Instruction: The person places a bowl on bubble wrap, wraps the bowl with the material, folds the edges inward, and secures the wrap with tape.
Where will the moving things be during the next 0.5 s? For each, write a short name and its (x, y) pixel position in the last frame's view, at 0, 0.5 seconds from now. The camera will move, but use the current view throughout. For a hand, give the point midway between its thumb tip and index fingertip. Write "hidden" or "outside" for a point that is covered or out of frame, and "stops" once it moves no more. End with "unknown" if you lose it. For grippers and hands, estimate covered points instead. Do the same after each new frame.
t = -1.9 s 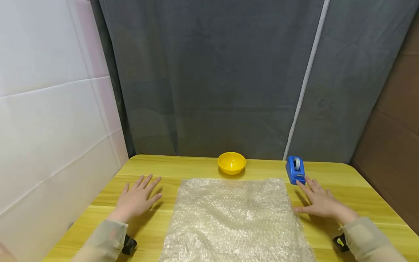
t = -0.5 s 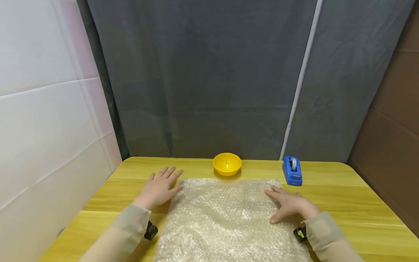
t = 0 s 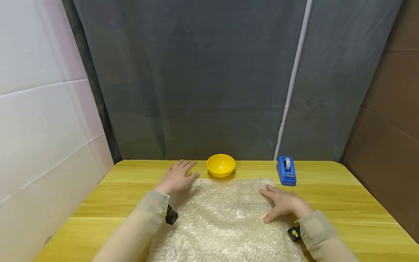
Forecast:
left hand: (190, 167) (198, 160)

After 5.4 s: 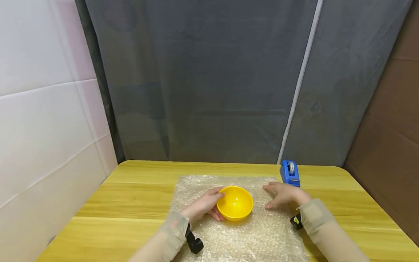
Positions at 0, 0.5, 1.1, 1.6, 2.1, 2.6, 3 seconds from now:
right hand: (255, 197) (254, 188) (256, 182) (256, 176) (262, 167) (263, 168) (257, 172)

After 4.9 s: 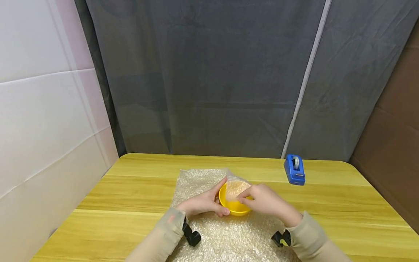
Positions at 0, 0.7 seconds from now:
right hand: (229, 200) (226, 209)

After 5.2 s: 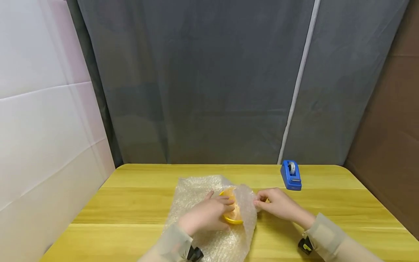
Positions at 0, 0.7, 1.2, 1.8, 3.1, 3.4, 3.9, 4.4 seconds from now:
clear bubble wrap sheet: (214, 221) (209, 218) (207, 215) (208, 214) (209, 221) (204, 219) stops
left hand: (222, 216) (246, 227) (241, 227) (240, 227) (219, 188) (184, 175) (180, 173) (191, 175)
right hand: (245, 203) (243, 202) (240, 197) (238, 204) (234, 214) (239, 215) (237, 215) (236, 214)

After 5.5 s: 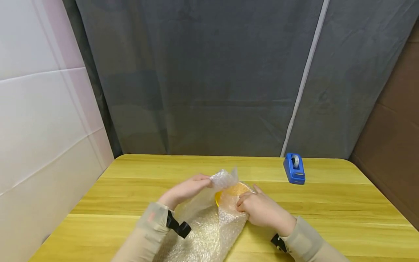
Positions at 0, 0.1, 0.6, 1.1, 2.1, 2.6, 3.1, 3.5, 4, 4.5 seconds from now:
clear bubble wrap sheet: (211, 217) (211, 217) (215, 219) (222, 221) (225, 224) (230, 220) (232, 219) (232, 217) (218, 224) (216, 223)
left hand: (204, 184) (206, 185) (213, 195) (222, 200) (229, 209) (228, 223) (237, 218) (235, 215) (191, 199) (185, 210)
right hand: (236, 210) (236, 210) (238, 213) (231, 198) (229, 214) unknown

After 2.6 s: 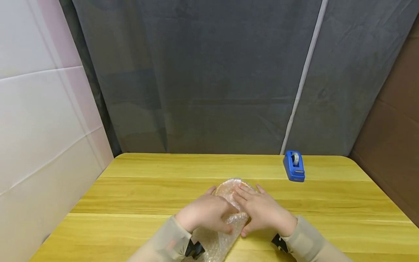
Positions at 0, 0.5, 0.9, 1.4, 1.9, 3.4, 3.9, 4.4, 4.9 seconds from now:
clear bubble wrap sheet: (230, 218) (232, 218) (232, 216) (218, 222) (216, 221) (236, 210) (237, 199) stops
left hand: (228, 222) (237, 217) (235, 214) (191, 198) (185, 209) (221, 205) (225, 194) (219, 185) (219, 192)

